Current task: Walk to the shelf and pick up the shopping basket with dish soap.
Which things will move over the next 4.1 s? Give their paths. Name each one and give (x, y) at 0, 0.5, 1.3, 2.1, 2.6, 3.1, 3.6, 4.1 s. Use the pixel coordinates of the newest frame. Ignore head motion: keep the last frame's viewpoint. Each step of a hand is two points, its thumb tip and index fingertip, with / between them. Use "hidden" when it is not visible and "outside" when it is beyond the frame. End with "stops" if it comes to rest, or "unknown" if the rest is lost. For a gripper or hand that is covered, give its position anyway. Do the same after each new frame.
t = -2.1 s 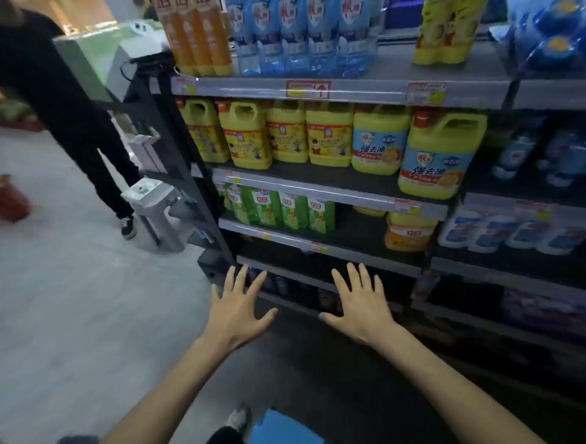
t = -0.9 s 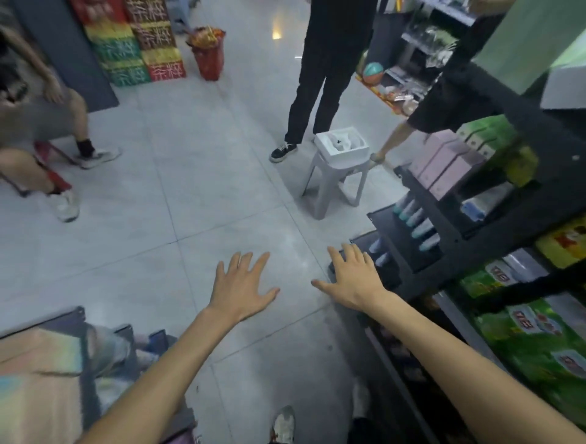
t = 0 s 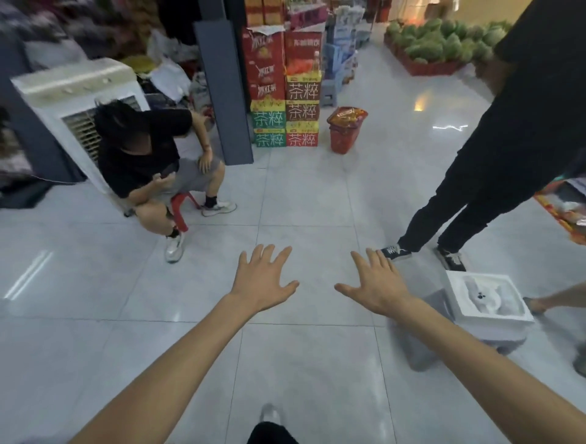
left hand: (297, 280)/(288, 243) (264, 179)/(258, 159) (283, 107)/(279, 96) (301, 77)/(300, 71) (323, 68)/(322, 63) (343, 58)/(340, 54) (347, 55)/(341, 53) (345, 59)/(335, 60)
right hand: (337, 281)/(356, 250) (296, 180)/(310, 163) (301, 108)/(313, 102) (317, 77)/(328, 74) (337, 69)/(348, 67) (356, 58)/(364, 56) (359, 49)/(365, 47) (354, 55)/(352, 54)

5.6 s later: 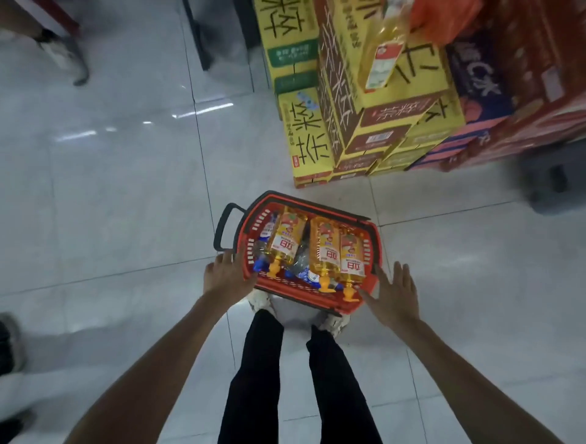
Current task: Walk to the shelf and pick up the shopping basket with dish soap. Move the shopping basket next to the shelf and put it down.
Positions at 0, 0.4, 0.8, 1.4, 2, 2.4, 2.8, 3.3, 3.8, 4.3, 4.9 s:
yellow dish soap pump bottle: (324, 247) (324, 247) (325, 249) (311, 273) (235, 334) (139, 315) (72, 244) outside outside outside outside
yellow dish soap pump bottle: (286, 237) (286, 237) (286, 237) (266, 269) (146, 358) (42, 370) outside outside outside outside outside
left hand: (259, 272)/(243, 249) (262, 243)/(243, 225) (252, 226)/(243, 227) (228, 270)/(221, 272) (77, 358)/(67, 380) outside outside outside outside outside outside
right hand: (359, 286)/(381, 261) (358, 260)/(383, 259) (367, 267)/(374, 269) (362, 286)/(368, 279) (324, 316)/(329, 309) (237, 270)/(241, 261) (150, 168)/(164, 175) outside/(16, 94) outside outside outside

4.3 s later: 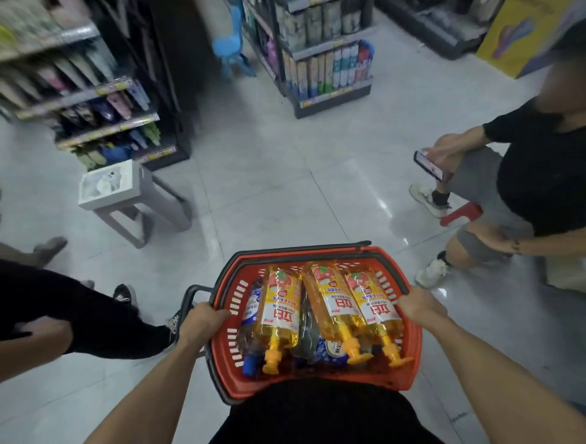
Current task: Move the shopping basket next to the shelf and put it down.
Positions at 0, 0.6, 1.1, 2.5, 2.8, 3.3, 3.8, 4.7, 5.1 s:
yellow dish soap pump bottle: (333, 303) (303, 201) (270, 143) (205, 31) (210, 18) outside outside outside outside
yellow dish soap pump bottle: (279, 309) (262, 215) (235, 155) (183, 44) (187, 26) (182, 2) (166, 1) outside outside
left hand: (228, 313)/(220, 319) (219, 222)/(214, 231) (200, 163)/(196, 170) (158, 51)/(155, 59) (166, 33)/(163, 41) (164, 11)/(161, 21) (150, 1)/(152, 19) (193, 0)/(197, 0) outside
right hand: (400, 298)/(404, 303) (351, 191)/(356, 196) (315, 133)/(322, 139) (236, 21)/(240, 25) (238, 10)/(243, 15) outside outside outside outside

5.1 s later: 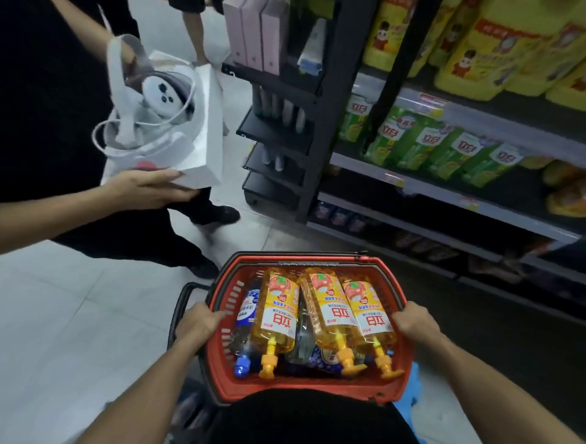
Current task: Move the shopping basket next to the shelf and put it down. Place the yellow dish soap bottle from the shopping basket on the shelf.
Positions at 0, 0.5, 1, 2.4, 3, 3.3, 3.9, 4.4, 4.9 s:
yellow dish soap pump bottle: (330, 309) (316, 320) (300, 319) (282, 282) stops
yellow dish soap pump bottle: (277, 312) (268, 343) (260, 351) (259, 300) stops
left hand: (227, 310)/(216, 318) (221, 362)/(208, 376) (219, 386)/(214, 397) (233, 319)/(229, 327) (236, 320)/(231, 324) (260, 318)/(249, 314) (295, 295)/(280, 286) (294, 283)/(285, 275) (298, 287)/(289, 278)
right hand: (396, 316)/(399, 318) (370, 305)/(373, 302) (340, 296)/(347, 293) (307, 264)/(312, 261) (307, 275)/(307, 272) (305, 288)/(305, 283) (307, 284)/(301, 274) (304, 279)/(296, 270) (319, 285)/(308, 274)

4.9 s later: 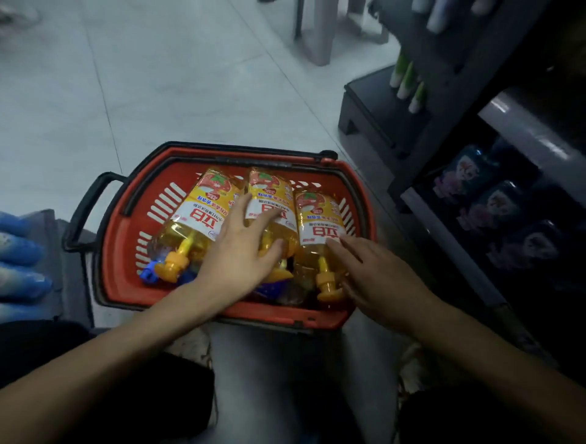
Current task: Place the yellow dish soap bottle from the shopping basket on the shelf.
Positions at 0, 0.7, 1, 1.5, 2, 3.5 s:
yellow dish soap pump bottle: (271, 212) (271, 212) (271, 212) (271, 212) (271, 212) (331, 204)
left hand: (283, 239)/(281, 206) (255, 254)/(236, 208) (270, 277)/(227, 220) (302, 276)/(267, 212) (307, 264)/(294, 205) (341, 252)/(369, 195)
right hand: (335, 279)/(330, 237) (337, 248)/(353, 220) (351, 234)/(368, 228) (388, 239)/(393, 242) (411, 261)/(414, 259) (420, 272)/(416, 255)

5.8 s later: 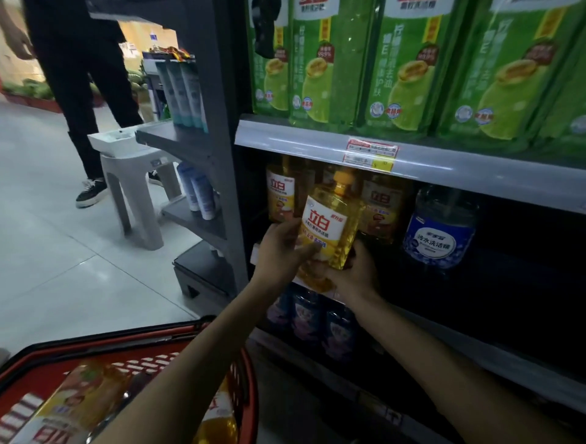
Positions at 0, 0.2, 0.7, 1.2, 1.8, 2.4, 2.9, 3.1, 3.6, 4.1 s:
yellow dish soap pump bottle: (327, 231) (330, 224) (327, 205) stops
yellow dish soap pump bottle: (71, 407) (71, 407) (71, 407) (71, 407) (71, 407) (71, 407) (97, 411) (95, 414) (101, 397) (106, 380)
left hand: (325, 242)/(313, 220) (329, 229)/(321, 213) (328, 212)/(321, 195) (328, 222)/(317, 205) (285, 277)/(276, 240) outside/(108, 402) (74, 443)/(25, 426) outside outside/(19, 425) outside/(53, 367)
right hand: (309, 263)/(331, 245) (317, 250)/(338, 236) (321, 226)/(336, 215) (321, 230)/(343, 214) (296, 277)/(316, 241) outside/(155, 399) outside/(147, 419) outside/(148, 427) outside/(147, 419) outside/(133, 378)

